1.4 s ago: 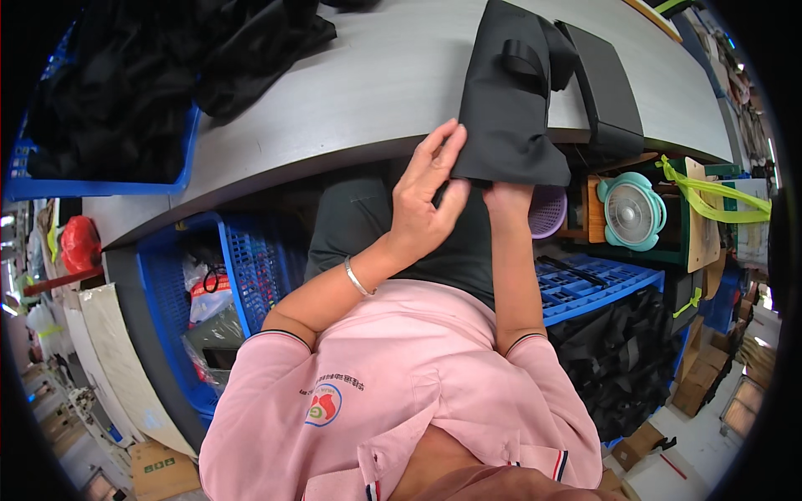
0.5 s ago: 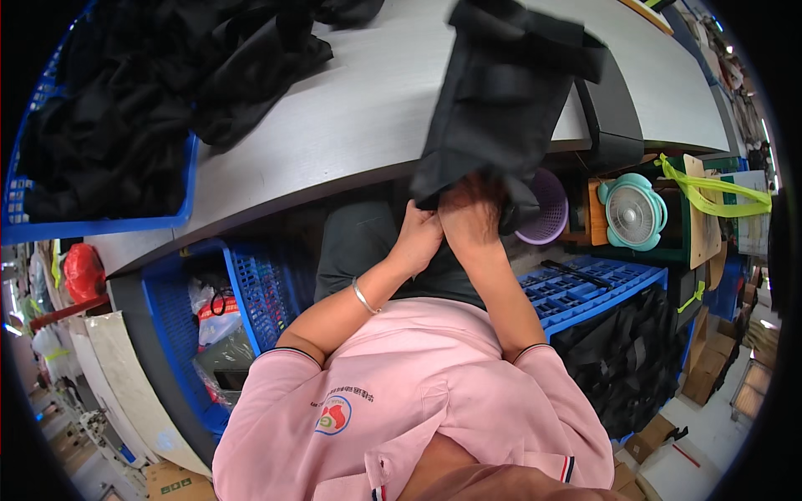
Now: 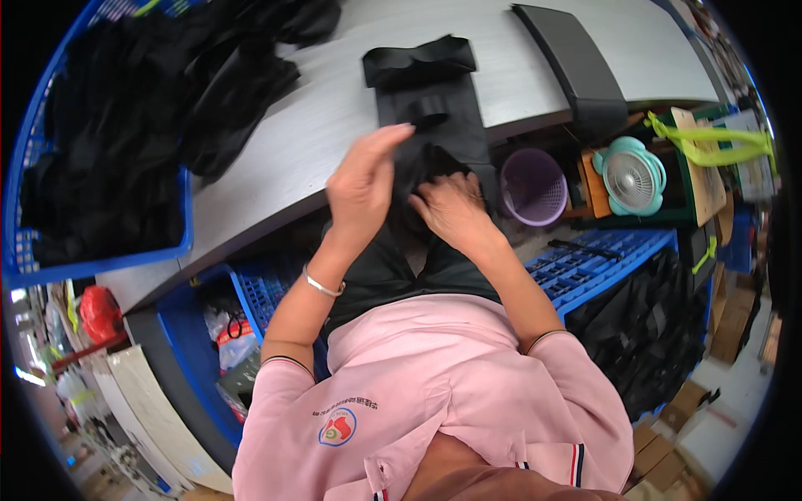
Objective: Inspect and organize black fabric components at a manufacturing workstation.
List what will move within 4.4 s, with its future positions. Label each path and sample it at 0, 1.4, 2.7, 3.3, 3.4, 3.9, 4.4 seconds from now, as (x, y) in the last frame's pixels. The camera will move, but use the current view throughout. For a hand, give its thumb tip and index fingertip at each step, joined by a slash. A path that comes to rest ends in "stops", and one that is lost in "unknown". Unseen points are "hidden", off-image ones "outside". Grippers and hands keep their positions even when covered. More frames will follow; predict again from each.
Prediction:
black fabric pouch with strap: (432, 125) (681, 369) (688, 366) hidden hidden hidden hidden
black fabric pouch with strap: hidden hidden (393, 117) (509, 187) (508, 194) (487, 225) (520, 145)
left hand: (387, 156)/(399, 135) (306, 86)/(305, 77) (368, 126)/(380, 110) (505, 246)/(513, 239) (493, 210)/(496, 199) (446, 146)/(441, 142) (481, 208)/(491, 201)
right hand: (419, 197)/(429, 199) (651, 385)/(653, 384) (381, 183)/(377, 169) (515, 120)/(491, 100) (501, 130)/(477, 110) (439, 142)/(440, 119) (514, 73)/(507, 65)

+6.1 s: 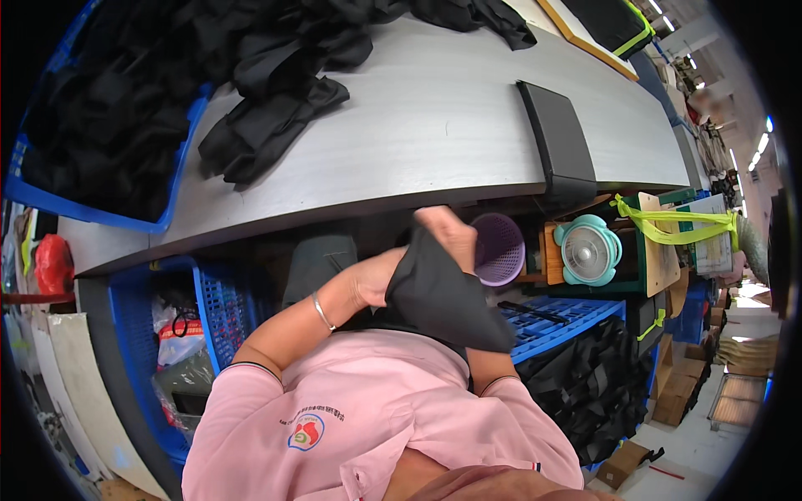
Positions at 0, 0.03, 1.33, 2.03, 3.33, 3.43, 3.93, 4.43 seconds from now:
black fabric pouch with strap: (441, 294) (448, 298) (371, 248) (368, 256) (424, 120) (424, 118) (413, 121) (405, 109)
left hand: (427, 256)/(444, 261) (432, 268)/(450, 272) (390, 224)/(412, 205) (409, 227)/(413, 196) (392, 125)/(409, 133) (388, 123)/(410, 131) (401, 156)/(402, 139) (383, 154)/(368, 127)
right hand: (427, 224)/(422, 218) (410, 235)/(405, 227) (464, 187)/(449, 176) (436, 227)/(425, 213) (470, 165)/(442, 153) (474, 168)/(446, 156) (428, 183)/(428, 171) (436, 170)/(449, 160)

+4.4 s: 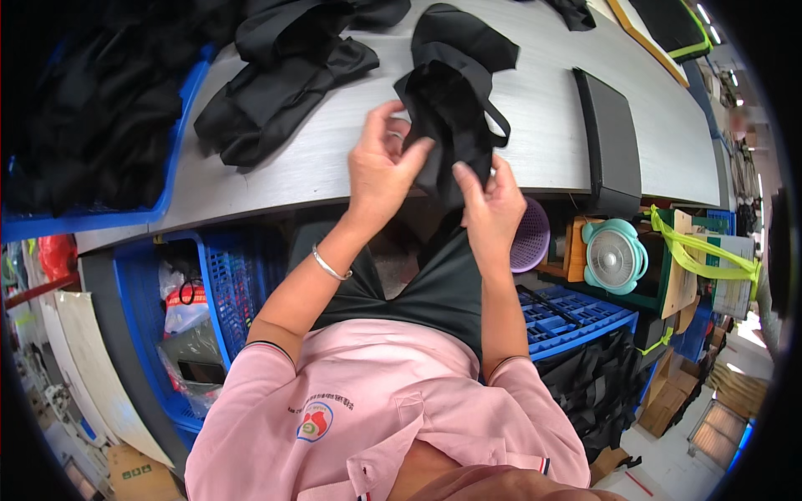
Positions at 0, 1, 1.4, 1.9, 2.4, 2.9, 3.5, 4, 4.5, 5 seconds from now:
black fabric pouch with strap: (454, 100) (457, 94) (457, 94) (457, 94) (500, 106) (497, 118) (517, 183) (519, 200) (510, 195) (500, 167)
stiff black insert sheet: (610, 138) (601, 144) (428, 196) (467, 212) (471, 203) (467, 221) (484, 252) (495, 266) hidden hidden
left hand: (415, 138)/(399, 103) (493, 246)/(496, 170) (454, 243)/(471, 201) (433, 176)/(426, 143) (450, 172)/(482, 147) (451, 178)/(461, 171) (464, 253)/(457, 201) (463, 250)/(496, 220) (464, 255)/(496, 226) (421, 228)/(433, 189)
right hand: (475, 162)/(491, 151) (582, 222)/(584, 216) (472, 272)/(475, 266) (476, 263)/(485, 233) (473, 199)/(487, 165) (479, 209)/(487, 185) (528, 197)/(516, 172) (534, 213)/(515, 187) (528, 206)/(510, 186) (486, 189)/(497, 164)

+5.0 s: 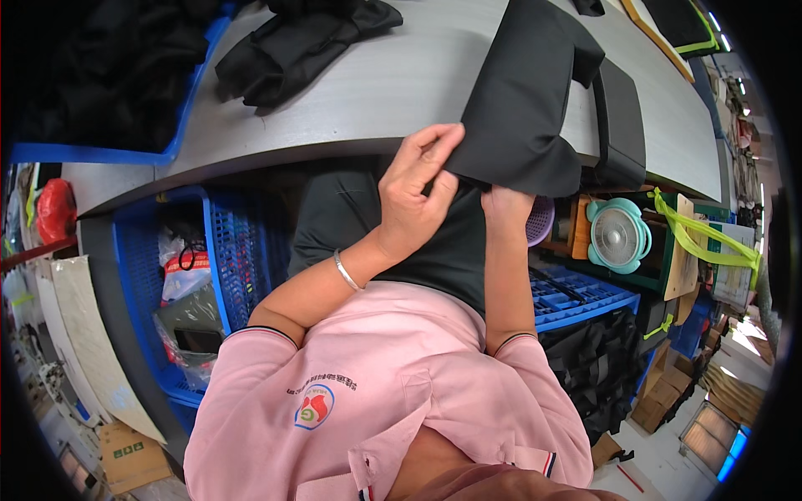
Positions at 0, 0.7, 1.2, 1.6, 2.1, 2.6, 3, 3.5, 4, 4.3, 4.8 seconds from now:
black fabric pouch with strap: (524, 103) (509, 101) (520, 95) (506, 119) (481, 192) (524, 253) (597, 384) hidden hidden hidden hidden
black fabric pouch with strap: (298, 53) (298, 53) (298, 53) (298, 53) (298, 53) (298, 53) (301, 52) (305, 51) (308, 51) (361, 67) (384, 87)
left hand: (440, 171)/(455, 131) (444, 165)/(456, 144) (465, 181)/(474, 185) (439, 189)/(453, 168) (427, 173)/(439, 173) (467, 203)/(479, 198) (456, 210)/(461, 204) (440, 173)/(444, 165) (322, 105)/(309, 74) (371, 143)/(367, 104) (379, 183)/(351, 143)
right hand: (502, 141)/(512, 122) (467, 154)/(467, 150) (461, 161)/(465, 141) (457, 192)/(465, 186) (537, 211)/(540, 193) (531, 236)/(522, 234) (606, 407)/(604, 401) (634, 350)/(648, 355) (482, 199)/(480, 177) (395, 150)/(387, 127) (421, 157)/(425, 125)

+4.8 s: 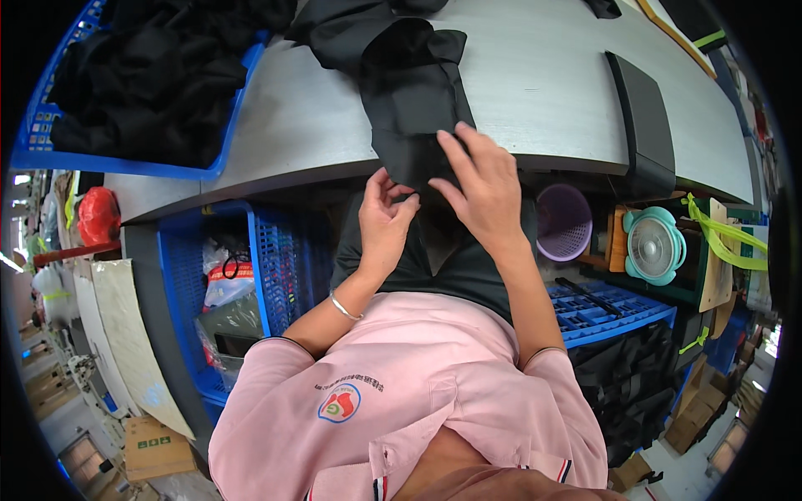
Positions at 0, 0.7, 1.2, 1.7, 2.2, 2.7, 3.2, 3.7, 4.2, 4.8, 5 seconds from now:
black fabric pouch with strap: (416, 106) (522, 127) (531, 111) (557, 193) (542, 174) (428, 92) (481, 173) (543, 263) (431, 198) (436, 217) (462, 211)
left hand: (415, 199)/(388, 161) (515, 138)/(487, 83) (552, 173)/(571, 137) (546, 305)/(565, 304) (532, 114)/(528, 118) (398, 11)/(408, 18) (476, 96)/(480, 106) (521, 233)/(531, 228) (483, 114)/(480, 104) (480, 199)/(490, 171) (489, 206)/(499, 176)
right hand: (454, 174)/(455, 143) (521, 183)/(534, 172) (531, 203)/(540, 180) (554, 135)/(552, 120) (520, 171)/(522, 151) (497, 194)/(523, 168) (537, 173)/(530, 164) (450, 171)/(450, 191) (496, 215)/(488, 211) (524, 213)/(524, 206) (575, 187)/(559, 193)

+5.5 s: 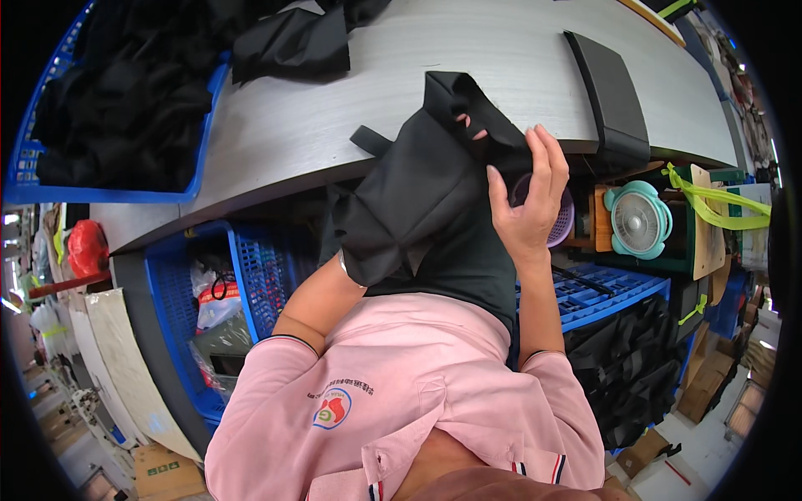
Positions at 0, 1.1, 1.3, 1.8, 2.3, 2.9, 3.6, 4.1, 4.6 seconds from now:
black fabric pouch with strap: (420, 182) (481, 52) (480, 51) (477, 54) (477, 52) (472, 52) (472, 52) (472, 52) (490, 49)
stiff black insert sheet: (610, 98) (610, 98) (610, 98) (610, 98) (610, 98) (608, 88) (433, 150) (463, 171) (488, 171)
left hand: (483, 166)/(485, 129) (430, 50)/(434, 46) (467, 74)/(473, 88) (444, 71)/(439, 66) (437, 85)/(428, 58) (454, 113)/(439, 80) (446, 167)/(471, 134) (455, 158)/(470, 148) (456, 100)/(476, 71)
right hand: (500, 168)/(534, 134) (494, 103)/(506, 100) (487, 110)/(496, 109) (533, 107)/(536, 97) (516, 113)/(521, 101) (615, 105)/(620, 111) (483, 240)/(481, 238) (487, 230)/(493, 202) (503, 186)/(508, 156)

